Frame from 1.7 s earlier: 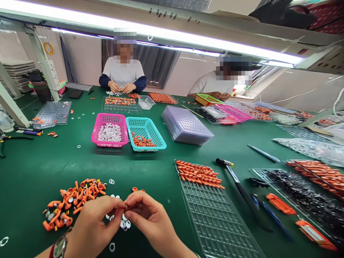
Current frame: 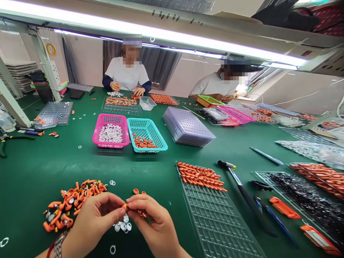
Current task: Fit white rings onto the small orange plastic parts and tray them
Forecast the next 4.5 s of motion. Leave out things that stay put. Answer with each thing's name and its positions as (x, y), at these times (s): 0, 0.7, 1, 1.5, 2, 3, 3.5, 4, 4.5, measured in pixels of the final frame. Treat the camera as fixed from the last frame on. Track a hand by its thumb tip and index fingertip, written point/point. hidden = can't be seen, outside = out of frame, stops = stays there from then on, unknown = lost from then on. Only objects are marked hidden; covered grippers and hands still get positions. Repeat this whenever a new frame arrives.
orange plastic earbud-shaped part: (126, 208) (126, 210) (126, 211) (127, 213) (127, 216) (126, 215) (126, 216) (126, 217) (126, 220)
left hand: (127, 211)/(127, 210) (128, 215)/(127, 213) (126, 215)/(128, 216) (126, 216)/(128, 220) (129, 217)/(124, 216) (129, 214)/(123, 236) (129, 213)/(123, 236) (125, 218)/(124, 235) (127, 221)/(118, 245)
right hand: (130, 210)/(127, 210) (128, 213)/(126, 212) (129, 214)/(125, 215) (131, 219)/(126, 218) (132, 221)/(128, 219) (131, 217)/(127, 217) (131, 218)/(127, 219) (131, 219)/(126, 222) (129, 221)/(126, 225)

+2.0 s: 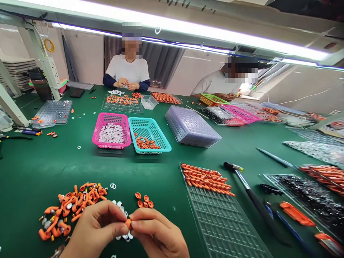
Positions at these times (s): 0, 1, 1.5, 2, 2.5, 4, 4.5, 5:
orange plastic earbud-shaped part: (129, 224) (128, 223) (128, 224) (127, 225) (127, 230) outside outside outside
left hand: (130, 226)/(125, 224) (131, 223)/(124, 247) (130, 222)/(125, 246) (126, 227)/(125, 245) (129, 231)/(118, 257) outside unknown
right hand: (134, 230)/(129, 230) (133, 226)/(128, 227) (133, 227)/(129, 230) (132, 228)/(128, 232) (131, 232)/(128, 237) outside unknown

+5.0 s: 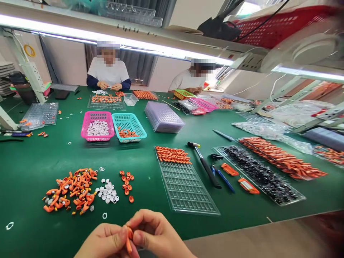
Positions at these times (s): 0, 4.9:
orange plastic earbud-shaped part: (129, 238) (192, 170)
left hand: (130, 222)/(135, 257) (90, 177)/(92, 178)

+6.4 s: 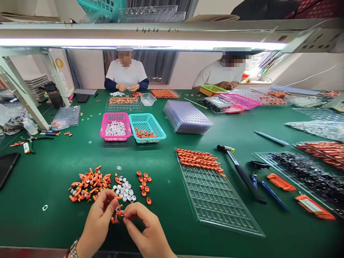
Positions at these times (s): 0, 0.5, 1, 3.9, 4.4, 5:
orange plastic earbud-shaped part: (119, 212) (126, 215) (135, 218) (147, 227) hidden hidden
left hand: (121, 198)/(118, 200) (118, 198)/(120, 201) (129, 224)/(129, 224) unknown
right hand: (128, 218)/(125, 223) (132, 218)/(129, 218) (136, 220)/(135, 218) (148, 225)/(143, 231) (141, 244)/(136, 245) (143, 246)/(139, 250)

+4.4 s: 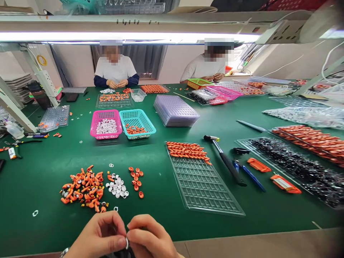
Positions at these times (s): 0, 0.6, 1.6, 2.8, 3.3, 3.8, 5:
orange plastic earbud-shaped part: hidden hidden (148, 211) (144, 220) (141, 226) (141, 224) (141, 230)
small white plastic ring cap: hidden hidden hidden (132, 218) (133, 224) (132, 221) (131, 229)
left hand: (128, 240)/(124, 240) (129, 239)/(122, 248) (125, 187)/(131, 194) (136, 224)/(138, 217) (134, 227)/(140, 224) (130, 224)/(138, 218) (124, 233)/(127, 226)
right hand: (132, 239)/(127, 241) (134, 241)/(129, 246) (146, 208)/(145, 217) (142, 218)/(143, 227) (140, 224)/(141, 232) (139, 222)/(140, 229) (137, 231)/(135, 233)

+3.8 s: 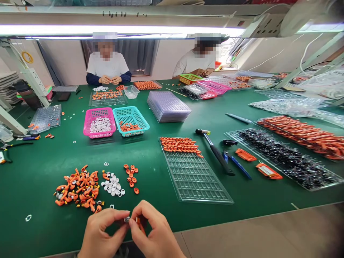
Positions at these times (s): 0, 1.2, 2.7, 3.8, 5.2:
orange plastic earbud-shaped part: (136, 221) (136, 227) (151, 212) (143, 212) (135, 215)
small white plastic ring cap: (127, 219) (126, 227) (144, 211) (136, 211) (131, 216)
small orange oval cap: (137, 191) (137, 191) (137, 191) (131, 210) (129, 215)
left hand: (125, 222)/(133, 215) (120, 231)/(122, 225) (135, 205)/(138, 210) (132, 214)/(135, 207) (129, 218)/(132, 216)
right hand: (134, 219)/(135, 227) (132, 228)/(130, 231) (144, 209)/(147, 216) (141, 211)/(142, 217) (136, 216)/(136, 222)

